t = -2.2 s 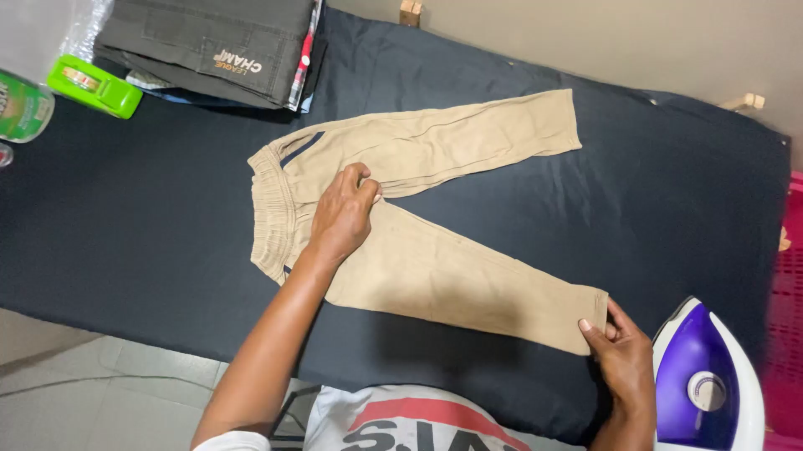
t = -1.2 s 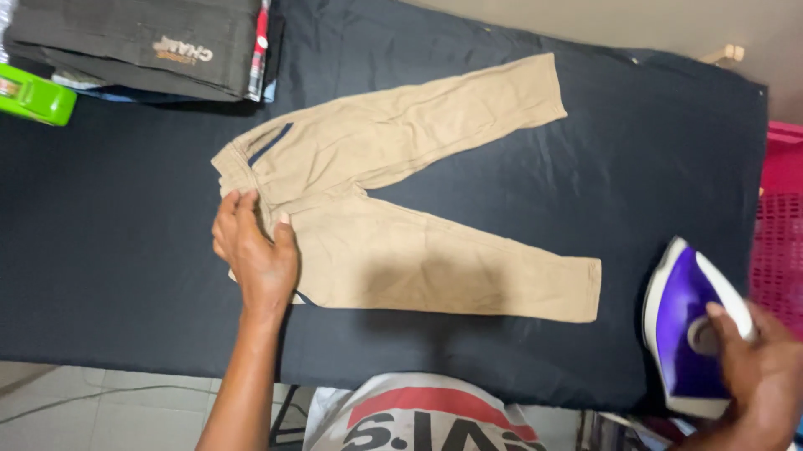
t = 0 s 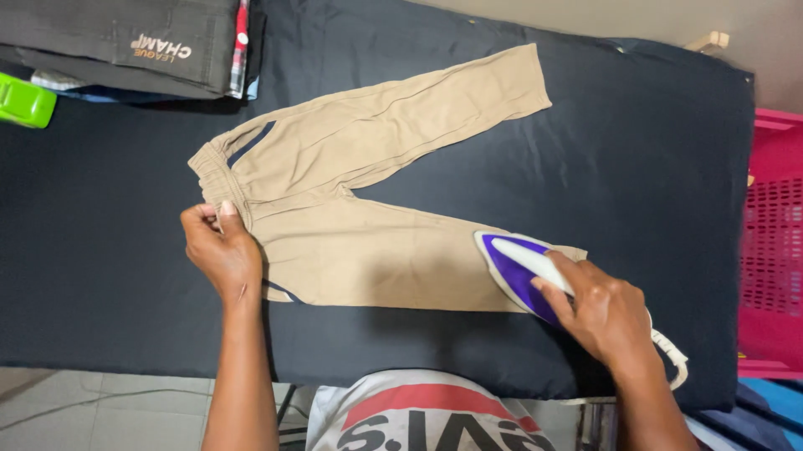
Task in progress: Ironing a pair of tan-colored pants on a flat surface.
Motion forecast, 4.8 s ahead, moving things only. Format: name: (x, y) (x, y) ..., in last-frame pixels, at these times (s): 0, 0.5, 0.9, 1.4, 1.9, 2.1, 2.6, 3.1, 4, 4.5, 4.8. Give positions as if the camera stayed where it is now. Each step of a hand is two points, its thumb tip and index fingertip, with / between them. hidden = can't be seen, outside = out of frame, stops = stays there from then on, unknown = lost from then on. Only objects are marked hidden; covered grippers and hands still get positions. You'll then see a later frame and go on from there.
tan pants: (351, 203) (346, 198) (337, 193) (346, 195) (345, 195) (341, 192) (346, 194) (345, 192) (351, 197) (352, 200) (343, 193)
purple and white iron: (552, 286) (448, 256) (411, 240) (423, 251) (356, 242) (337, 242) (419, 264) (336, 251) (519, 294) (416, 262) (355, 242)
left hand: (228, 204)/(218, 213) (219, 191)/(206, 197) (215, 190)/(204, 197) (214, 194)/(205, 201) (232, 270)/(235, 221) (231, 272)/(235, 220) (229, 271)/(234, 217) (227, 269)/(231, 213) (230, 268)/(234, 217) (247, 263)/(240, 210) (243, 265)/(235, 209)
right hand: (541, 276)/(556, 254) (424, 264)/(431, 231) (380, 245)/(395, 211) (395, 256)/(405, 227) (326, 251)/(341, 230) (303, 248)/(317, 225) (397, 289)/(387, 257) (303, 267)/(306, 237) (501, 301)/(500, 267) (388, 270)/(393, 237) (318, 253)/(324, 220)

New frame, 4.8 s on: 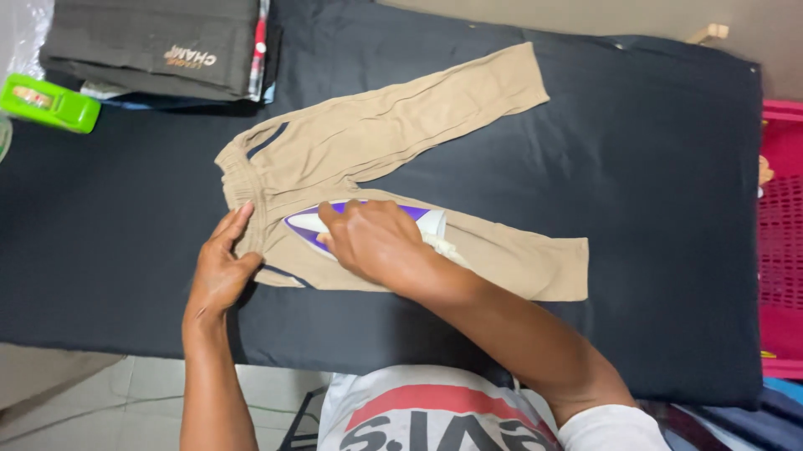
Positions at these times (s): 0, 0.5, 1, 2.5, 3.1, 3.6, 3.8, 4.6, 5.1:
tan pants: (353, 190) (357, 198) (370, 202) (370, 202) (370, 202) (370, 202) (370, 202) (369, 199) (350, 227)
purple and white iron: (361, 231) (482, 257) (547, 272) (634, 300) (632, 305) (679, 289) (689, 284) (708, 278) (708, 278)
left hand: (257, 256)/(251, 203) (264, 257)/(255, 203) (284, 259)/(271, 205) (395, 210)/(379, 174) (478, 261)/(475, 214) (451, 274)/(443, 226) (423, 280)/(410, 231) (282, 251)/(215, 226) (239, 266)/(193, 231)
right hand: (325, 239)/(332, 209) (451, 261)/(462, 229) (519, 270)/(529, 241) (637, 275)/(658, 272) (640, 279)/(656, 267) (689, 257)/(709, 253) (705, 251)/(731, 248) (573, 284)/(586, 295) (559, 357)/(568, 356)

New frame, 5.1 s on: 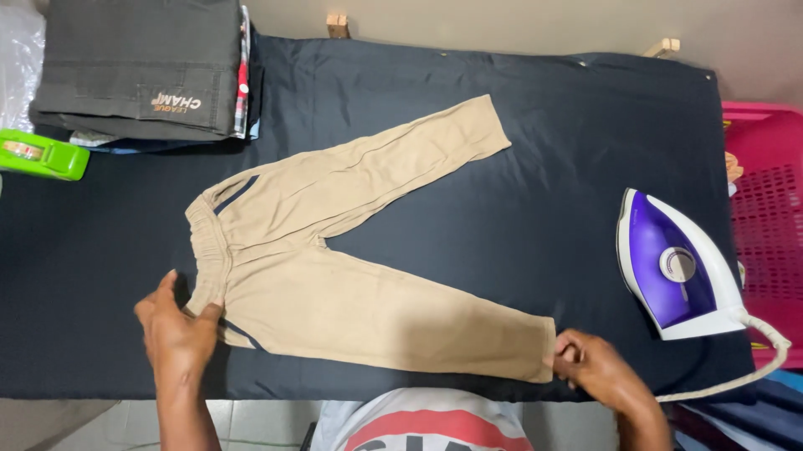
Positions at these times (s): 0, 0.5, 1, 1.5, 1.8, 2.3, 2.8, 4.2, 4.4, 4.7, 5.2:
tan pants: (330, 253) (344, 263) (342, 258) (355, 273) (360, 273) (362, 277) (352, 281) (372, 277) (373, 279) (364, 277) (371, 275)
left hand: (218, 305)/(169, 275) (337, 249)/(308, 217) (318, 265)/(320, 221) (337, 288)/(349, 258) (341, 292)/(351, 273) (347, 294)/(354, 275) (264, 212)/(231, 187) (346, 292)/(347, 288) (350, 301)/(352, 291) (323, 225)/(327, 206) (298, 187)/(296, 187)
right hand: (548, 361)/(558, 359) (501, 157)/(518, 146) (528, 158)/(536, 160) (559, 240)/(573, 235) (556, 214)/(566, 209) (558, 217)/(572, 202) (553, 233)/(553, 201) (563, 245)/(580, 197) (565, 249)/(579, 208) (559, 243)/(570, 212) (557, 248)/(576, 204)

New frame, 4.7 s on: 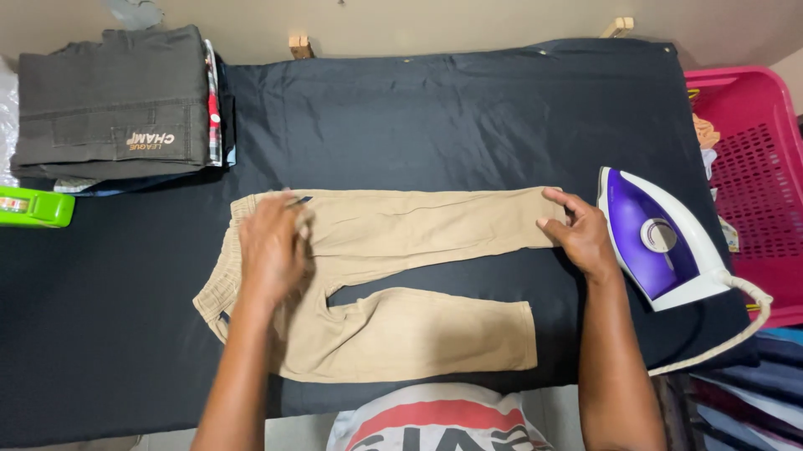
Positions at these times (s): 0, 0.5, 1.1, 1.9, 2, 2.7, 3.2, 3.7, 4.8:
purple and white iron: (657, 238) (657, 238) (657, 238) (657, 238) (657, 238) (657, 238) (657, 238) (657, 238) (524, 226)
left hand: (301, 231)/(303, 212) (276, 198)/(275, 198) (389, 235)/(396, 224) (404, 251)/(393, 211) (403, 252)/(389, 209) (406, 256)/(392, 207) (416, 259)/(394, 202) (415, 259)/(395, 202) (401, 268)/(372, 203)
right hand: (539, 224)/(547, 193) (537, 229)/(550, 184) (537, 207)/(541, 182) (413, 207)/(415, 187) (400, 194)/(402, 174) (395, 185)/(398, 179) (464, 232)/(468, 192) (539, 211)/(557, 167) (497, 216)/(527, 205)

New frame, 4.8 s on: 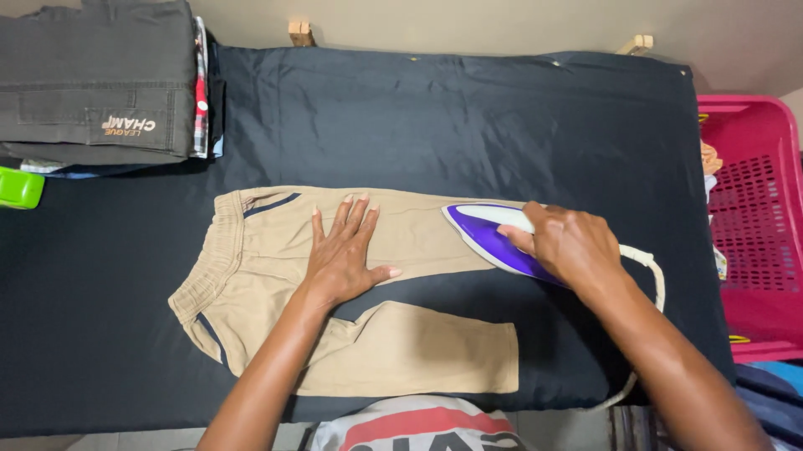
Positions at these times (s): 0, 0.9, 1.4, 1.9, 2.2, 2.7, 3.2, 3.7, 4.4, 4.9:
purple and white iron: (527, 242) (490, 232) (406, 237) (452, 226) (464, 226) (339, 223) (391, 226) (440, 229) (300, 240) (465, 228)
left hand: (398, 274)/(372, 206) (315, 279)/(287, 202) (297, 284)/(270, 204) (293, 286)/(264, 206) (281, 264)/(258, 206) (226, 221)/(208, 216) (213, 213)/(203, 216) (213, 224)/(191, 217) (207, 237)/(203, 249) (208, 237)/(207, 251)
right hand: (501, 229)/(530, 220) (464, 218)/(499, 211) (381, 248)/(413, 222) (426, 218)/(463, 204) (444, 218)/(477, 204) (314, 221)/(344, 201) (367, 224)/(396, 204) (428, 231)/(447, 204) (275, 253)/(304, 226) (450, 228)/(470, 203)

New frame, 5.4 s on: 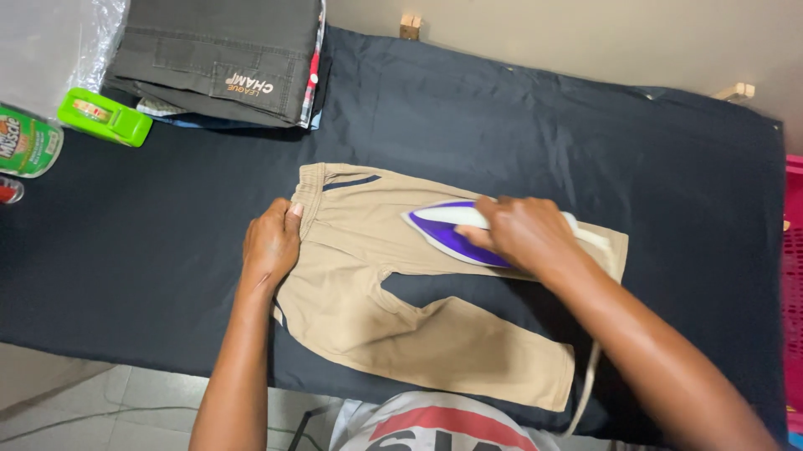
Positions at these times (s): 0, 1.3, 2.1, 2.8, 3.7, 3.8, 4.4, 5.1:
purple and white iron: (484, 234) (549, 252) (498, 241) (565, 254) (609, 275) (630, 283) (689, 322) (724, 314)
left hand: (297, 205)/(292, 216) (312, 201)/(298, 210) (314, 178)/(298, 186) (318, 178)/(301, 185) (316, 174)/(298, 184) (316, 174)/(298, 183) (315, 172)/(294, 181) (280, 229)/(257, 204)
right hand: (462, 228)/(487, 210) (524, 246)/(551, 230) (469, 236)/(493, 215) (541, 248)/(564, 229) (577, 259)/(603, 250) (598, 265)/(628, 260) (668, 288)/(698, 294) (681, 290)/(708, 292)

